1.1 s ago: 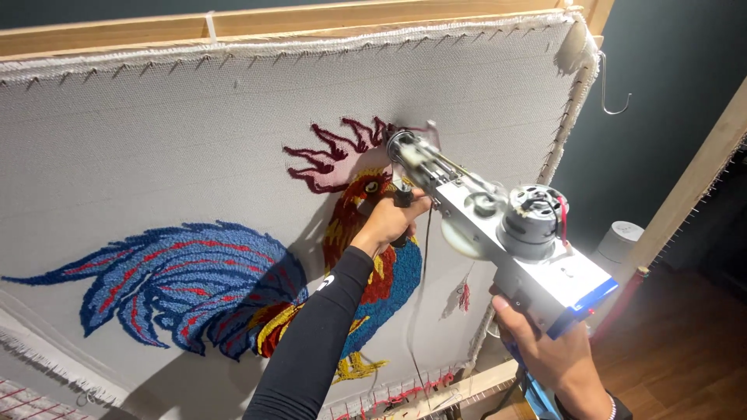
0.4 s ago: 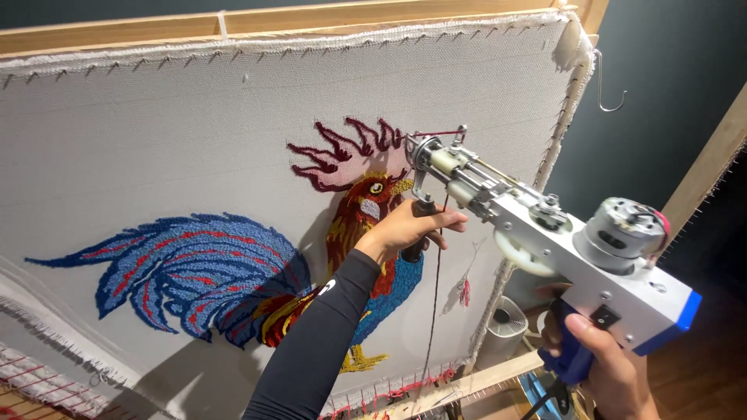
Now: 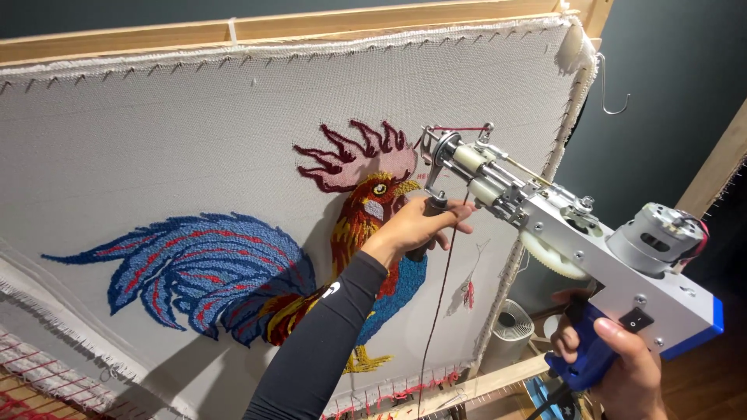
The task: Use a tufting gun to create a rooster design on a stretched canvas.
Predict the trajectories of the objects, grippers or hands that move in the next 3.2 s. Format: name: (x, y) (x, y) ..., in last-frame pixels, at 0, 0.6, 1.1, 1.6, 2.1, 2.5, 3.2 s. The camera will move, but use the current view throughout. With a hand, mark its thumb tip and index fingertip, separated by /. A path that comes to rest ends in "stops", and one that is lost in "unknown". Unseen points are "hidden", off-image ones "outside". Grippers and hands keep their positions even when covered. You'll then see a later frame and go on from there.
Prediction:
silver and blue tufting gun: (584, 254) (568, 256) (569, 256) (527, 235) (525, 235) (507, 231) (504, 222)
left hand: (467, 212)/(472, 212) (455, 233)/(465, 233) (454, 239)/(463, 241) (446, 205)/(445, 201) (444, 199)/(445, 194) (438, 194)/(444, 199) (440, 185)/(448, 197)
right hand: (599, 323)/(566, 294) (594, 323)/(560, 301) (593, 323)/(554, 305) (536, 295)/(518, 296) (531, 296)/(533, 296) (524, 308)/(522, 287) (528, 303)/(524, 276)

